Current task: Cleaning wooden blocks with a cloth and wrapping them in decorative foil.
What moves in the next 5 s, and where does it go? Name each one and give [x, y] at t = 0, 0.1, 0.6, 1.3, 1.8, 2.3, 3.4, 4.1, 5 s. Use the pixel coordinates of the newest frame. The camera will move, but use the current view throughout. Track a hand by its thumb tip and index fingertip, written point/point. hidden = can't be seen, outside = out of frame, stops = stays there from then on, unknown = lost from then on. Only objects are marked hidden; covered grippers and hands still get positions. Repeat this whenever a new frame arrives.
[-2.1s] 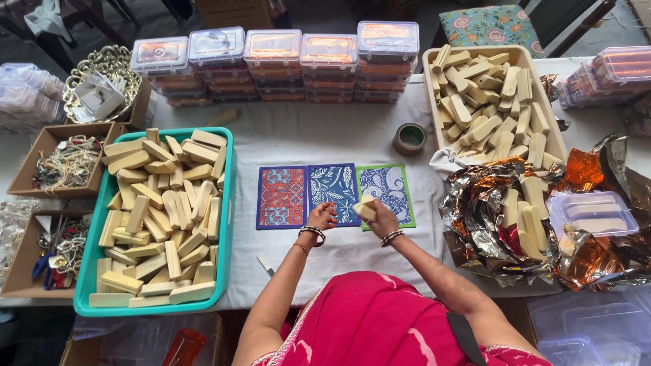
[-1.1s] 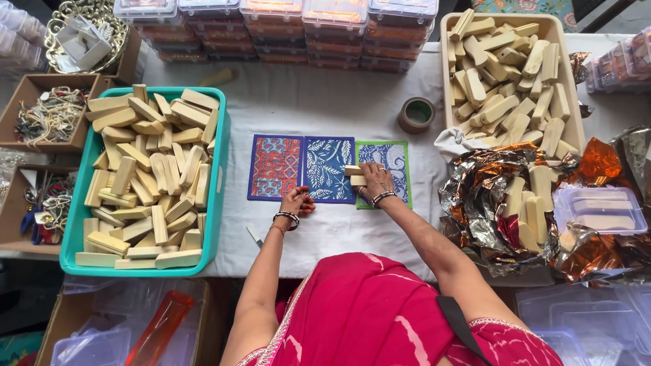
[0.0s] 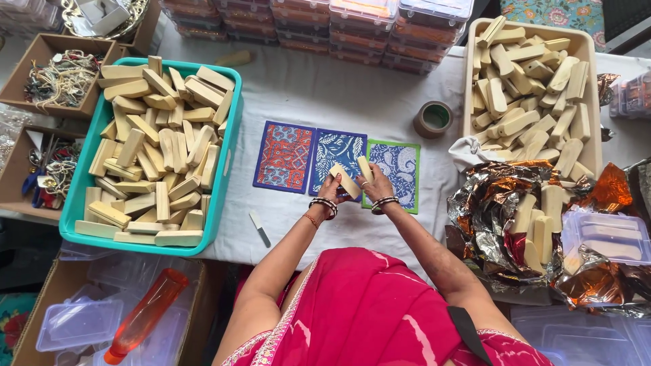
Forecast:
left hand: [338, 173]/[342, 171] [340, 171]/[347, 170] [347, 179]/[347, 173] [344, 188]/[340, 164] [339, 190]/[341, 171] [338, 190]/[340, 170] [339, 188]/[339, 169] [343, 194]/[342, 174] [344, 194]/[343, 175]
right hand: [357, 178]/[364, 166] [351, 180]/[361, 166] [350, 185]/[354, 165] [353, 187]/[348, 167] [362, 188]/[360, 170] [361, 187]/[359, 169] [351, 189]/[346, 168] [354, 193]/[350, 173] [514, 191]/[515, 180]

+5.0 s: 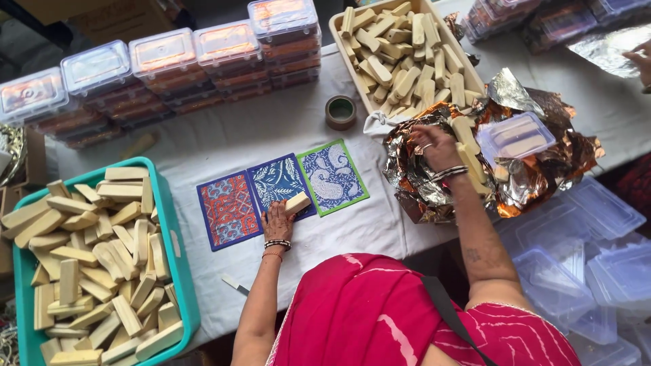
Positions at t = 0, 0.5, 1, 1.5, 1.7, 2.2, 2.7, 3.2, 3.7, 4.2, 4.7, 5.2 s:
pair of pale wooden blocks: [297, 203] [297, 203] [296, 203] [296, 203] [296, 203] [298, 203] [276, 206] [269, 190] [290, 207] [293, 211] [295, 213] [297, 215]
red and silver foil sheet: hidden hidden [452, 180] [464, 165] [470, 156] [379, 101] [330, 131] [282, 190] [268, 193] [276, 185] stops
left hand: [294, 214]/[284, 198] [294, 215]/[284, 199] [293, 216]/[283, 199] [293, 216]/[283, 199] [294, 215]/[283, 199] [296, 217]/[285, 199] [279, 215]/[265, 207] [273, 202]/[261, 191] [291, 218]/[277, 207] [292, 223]/[279, 211] [294, 226]/[282, 211] [296, 227]/[284, 212]
right hand: [416, 136]/[413, 128] [441, 161]/[443, 149] [456, 183]/[459, 176] [482, 159]/[482, 159] [494, 146]/[494, 147] [410, 132]/[413, 127] [358, 137]/[359, 127] [305, 202]/[299, 204] [309, 195]/[307, 191] [305, 205]/[297, 201] [313, 173]/[314, 171] [302, 174]/[300, 172]

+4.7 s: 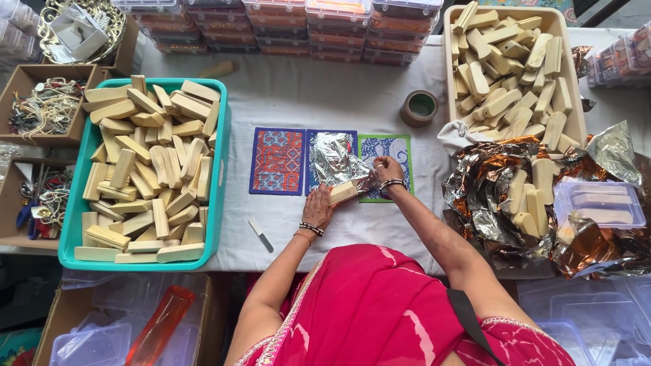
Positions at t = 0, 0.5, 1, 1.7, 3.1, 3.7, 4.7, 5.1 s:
pair of pale wooden blocks: [343, 192] [344, 195] [345, 194] [345, 194] [355, 187] [340, 187] hidden hidden
left hand: [337, 203]/[331, 184] [338, 205]/[333, 186] [338, 203]/[333, 186] [339, 206]/[334, 187] [344, 197]/[346, 177] [343, 199]/[336, 179] [328, 176]/[327, 174] [330, 169]/[327, 161]
right hand: [374, 160]/[376, 159] [363, 157]/[362, 154] [336, 163]/[333, 155] [368, 150]/[375, 145] [366, 188]/[367, 173] [351, 190]/[346, 176] [345, 189]/[350, 175] [353, 179]/[355, 175]

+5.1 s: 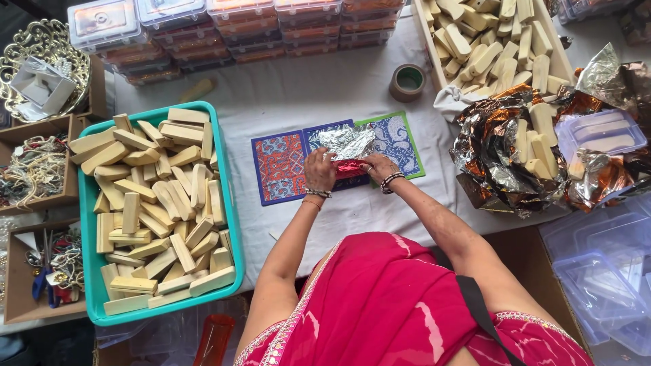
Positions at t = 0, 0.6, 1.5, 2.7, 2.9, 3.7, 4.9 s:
left hand: [338, 161]/[334, 154] [347, 176]/[347, 162] [340, 178]/[341, 159] [337, 170]/[338, 159] [337, 166]/[337, 157] [336, 169]/[338, 149] [338, 164]/[340, 152]
right hand: [361, 166]/[361, 161] [366, 157]/[369, 156] [361, 173]/[352, 157] [360, 166]/[353, 156] [359, 164]/[353, 156] [358, 167]/[355, 146] [359, 163]/[359, 151]

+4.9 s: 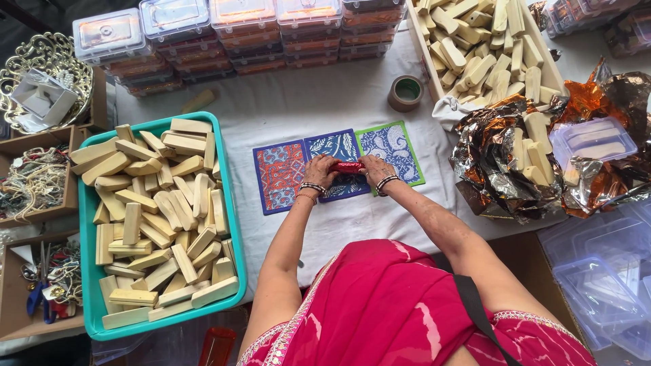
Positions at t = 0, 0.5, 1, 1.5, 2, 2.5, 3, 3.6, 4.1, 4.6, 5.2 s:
red and silver foil sheet: [347, 167] [348, 169] [344, 168] [341, 169] [337, 171] [335, 178] [338, 180] [332, 175] [335, 183] [388, 149] [428, 113]
left hand: [339, 173]/[340, 161] [339, 172]/[339, 163] [336, 166]/[332, 154] [339, 173]/[342, 167] [342, 172]/[336, 170] [335, 164]/[336, 166] [303, 156]/[313, 156] [335, 164]/[340, 164] [325, 161]/[321, 160] [315, 164]/[312, 167] [326, 169]/[322, 171]
right hand: [359, 172]/[358, 160] [359, 169]/[359, 161] [359, 179]/[353, 157] [352, 173]/[345, 176] [352, 180]/[346, 163] [344, 195]/[345, 167] [345, 200]/[347, 173] [344, 192]/[341, 174] [345, 200]/[344, 181] [393, 166]/[399, 152] [425, 131]/[434, 122]

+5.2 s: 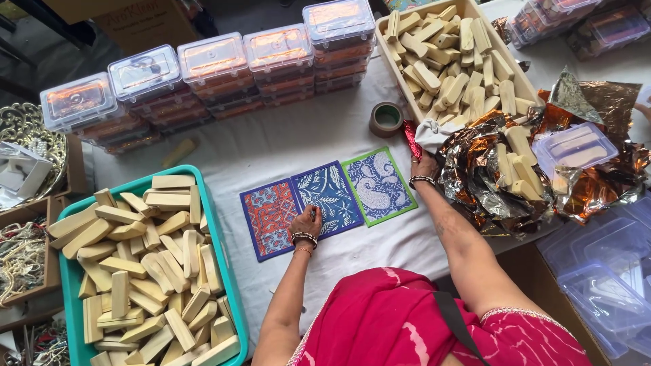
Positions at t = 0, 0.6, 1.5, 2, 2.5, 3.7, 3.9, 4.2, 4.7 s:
left hand: [319, 208]/[315, 210] [320, 208]/[315, 212] [326, 215]/[321, 214] [331, 221]/[322, 213] [338, 228]/[325, 215] [344, 237]/[329, 221] stops
right hand: [412, 156]/[418, 145] [409, 159]/[424, 148] [391, 212]/[398, 191] [394, 215]/[398, 192] [420, 195]/[408, 190] [452, 95]/[456, 83] [468, 83]/[468, 77] [467, 101]/[486, 82] [466, 106]/[484, 96]

